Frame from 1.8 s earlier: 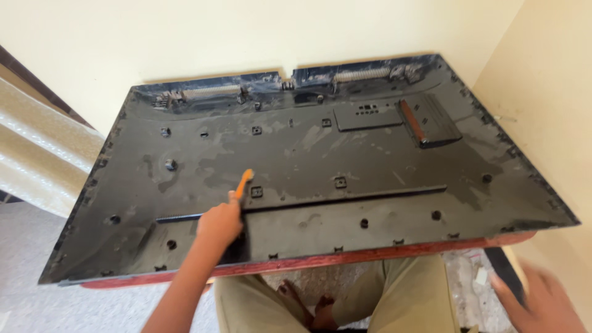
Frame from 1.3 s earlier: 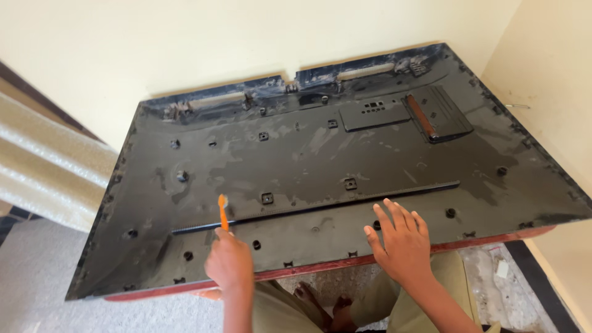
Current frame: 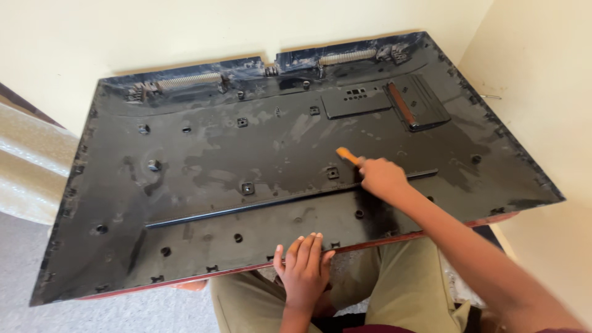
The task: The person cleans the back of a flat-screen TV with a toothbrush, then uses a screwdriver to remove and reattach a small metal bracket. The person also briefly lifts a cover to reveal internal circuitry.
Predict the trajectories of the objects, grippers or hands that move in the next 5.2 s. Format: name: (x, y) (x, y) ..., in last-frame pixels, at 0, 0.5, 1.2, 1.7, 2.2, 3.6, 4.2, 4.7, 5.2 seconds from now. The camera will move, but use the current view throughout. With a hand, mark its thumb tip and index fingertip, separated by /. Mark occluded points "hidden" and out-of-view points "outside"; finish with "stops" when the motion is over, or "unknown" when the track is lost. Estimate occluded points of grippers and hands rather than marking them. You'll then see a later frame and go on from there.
orange toothbrush: (363, 166) (353, 164) (355, 189) (412, 213) (430, 106) (441, 98) (427, 166) (433, 231) (472, 226)
black plastic TV back cover: (287, 159) (287, 159) (287, 159) (289, 175) (279, 135) (302, 118) (298, 144) (308, 171) (304, 168)
left hand: (332, 248)/(319, 234) (333, 250)/(320, 236) (329, 249)/(319, 234) (244, 267)/(241, 261) (219, 171)/(207, 165) (220, 150)/(209, 143) (230, 220)/(224, 212) (263, 280)/(255, 275) (255, 261)/(250, 270)
right hand: (369, 175)/(363, 163) (360, 185)/(351, 163) (358, 195)/(355, 183) (421, 234)/(422, 223) (451, 129)/(448, 123) (449, 113)/(438, 101) (448, 181)/(442, 166) (446, 249)/(438, 229) (487, 248)/(481, 229)

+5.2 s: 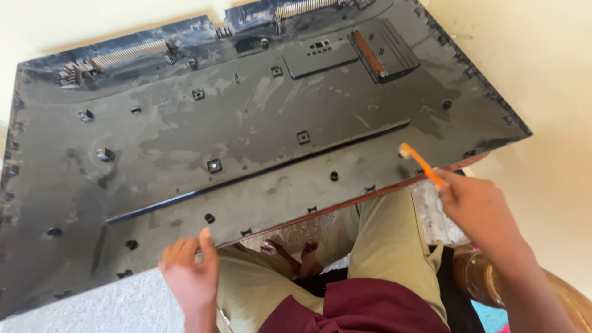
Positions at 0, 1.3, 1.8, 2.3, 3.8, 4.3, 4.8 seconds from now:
orange toothbrush: (426, 168) (399, 200) (415, 202) (421, 189) (375, 207) (387, 182) (388, 180)
left hand: (211, 232)/(207, 242) (312, 216)/(317, 202) stops
right hand: (440, 188)/(435, 170) (413, 214)/(401, 201) (429, 215)/(416, 202) (439, 212)/(431, 201) (390, 226)/(386, 217) (402, 195)/(393, 183) (398, 192)/(392, 182)

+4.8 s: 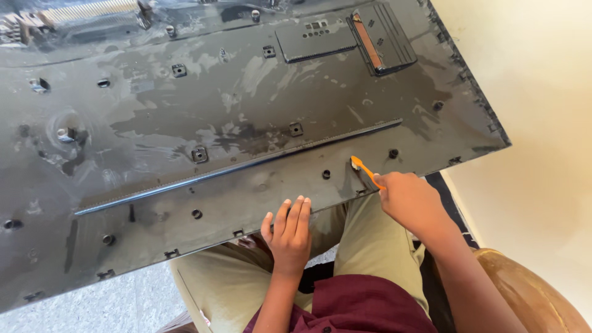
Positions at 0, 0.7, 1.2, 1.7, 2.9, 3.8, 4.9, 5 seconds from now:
orange toothbrush: (374, 178) (432, 159) (413, 171) (449, 144) (172, 172) (155, 155) (137, 125) (126, 130)
left hand: (299, 216)/(304, 200) (301, 216)/(304, 201) (311, 213)/(305, 202) (311, 210)/(306, 201) (187, 183)/(170, 185) (133, 175)/(125, 175) (136, 149)/(127, 133) (133, 146)/(126, 137)
right hand: (384, 190)/(377, 180) (435, 174)/(429, 159) (423, 184)/(416, 173) (460, 162)/(448, 145) (319, 181)/(319, 169) (321, 179)/(322, 177) stops

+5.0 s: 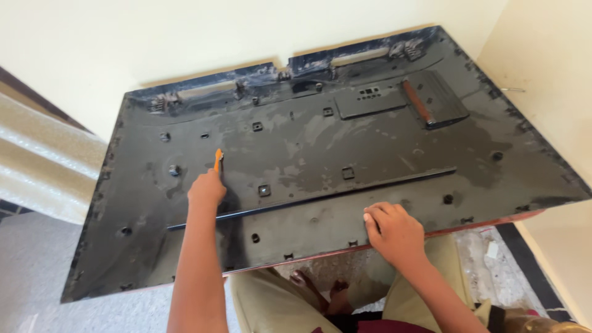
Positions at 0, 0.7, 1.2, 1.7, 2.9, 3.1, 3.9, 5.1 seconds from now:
orange toothbrush: (216, 168) (298, 148) (239, 151) (218, 141) (243, 131) (236, 130) (276, 136) (261, 158)
left hand: (219, 181)/(216, 174) (305, 160)/(291, 149) (247, 158)/(227, 154) (223, 158)/(217, 150) (227, 142)/(226, 137) (235, 145)/(232, 135) (262, 147)/(265, 136) (256, 176)/(258, 168)
right hand: (368, 216)/(367, 214) (367, 217)/(366, 215) (365, 218)/(364, 215) (366, 219)/(365, 216) (369, 224)/(366, 219) (368, 225)/(364, 220) (364, 230)/(363, 227) (362, 224)/(360, 223)

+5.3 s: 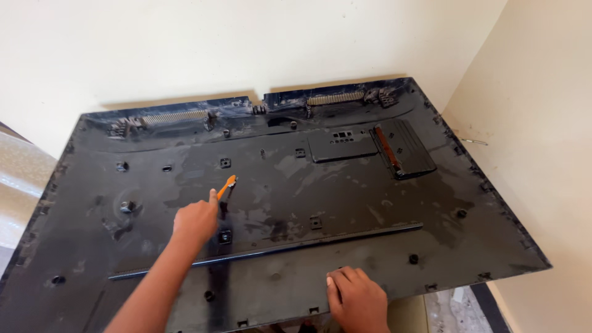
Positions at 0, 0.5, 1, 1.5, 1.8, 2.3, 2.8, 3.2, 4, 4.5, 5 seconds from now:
orange toothbrush: (219, 194) (291, 196) (305, 194) (287, 202) (126, 245) (131, 239) (115, 248) (125, 225) (100, 222) (360, 256) (362, 227)
left hand: (222, 235)/(228, 210) (272, 207)/(269, 189) (280, 195)/(280, 175) (273, 219)/(271, 195) (125, 265)/(97, 246) (133, 259)/(106, 245) (116, 274)/(96, 253) (121, 243)/(98, 233) (97, 243)/(90, 234) (355, 331)/(332, 287) (307, 317)/(280, 290)
right hand: (330, 280)/(330, 279) (331, 280)/(330, 276) (327, 277)/(328, 275) (328, 286)/(331, 283) (337, 285)/(338, 283) (342, 285)/(342, 285) (346, 286)/(345, 284) (344, 287)/(344, 283) (379, 284)/(378, 275) (354, 257)/(343, 257) (375, 237)/(368, 222)

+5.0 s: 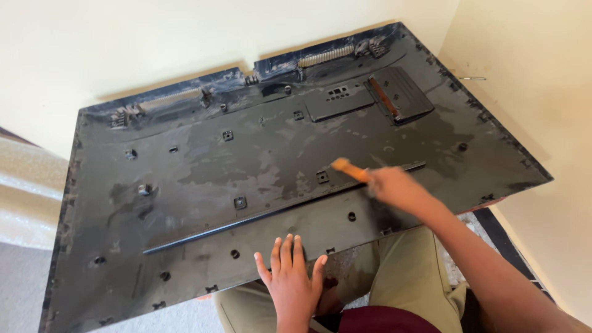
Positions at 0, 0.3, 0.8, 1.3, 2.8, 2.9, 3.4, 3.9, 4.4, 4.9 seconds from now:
orange toothbrush: (364, 176) (349, 181) (369, 147) (375, 143) (340, 223) (340, 226) (349, 234) (415, 176) (403, 154) (403, 154)
black TV speaker module: hidden hidden hidden hidden (544, 274) (544, 274) (544, 274) (473, 314) (286, 182) (252, 181)
green-handled screwdriver: hidden hidden hidden hidden hidden hidden hidden (512, 289) (512, 289) (396, 201)
left hand: (322, 257)/(295, 238) (322, 256)/(298, 240) (320, 256)/(300, 243) (319, 258)/(301, 243) (315, 254)/(303, 243) (315, 255)/(302, 244) (337, 259)/(323, 241) (428, 260)/(427, 243) (270, 211)/(250, 203) (264, 204)/(234, 184)
right hand: (377, 182)/(368, 170) (373, 179)/(363, 166) (379, 165)/(371, 153) (375, 159)/(376, 150) (348, 236)/(342, 215) (349, 242)/(344, 224) outside/(507, 270) outside/(485, 276) (434, 221)/(421, 202) (398, 166)/(389, 188)

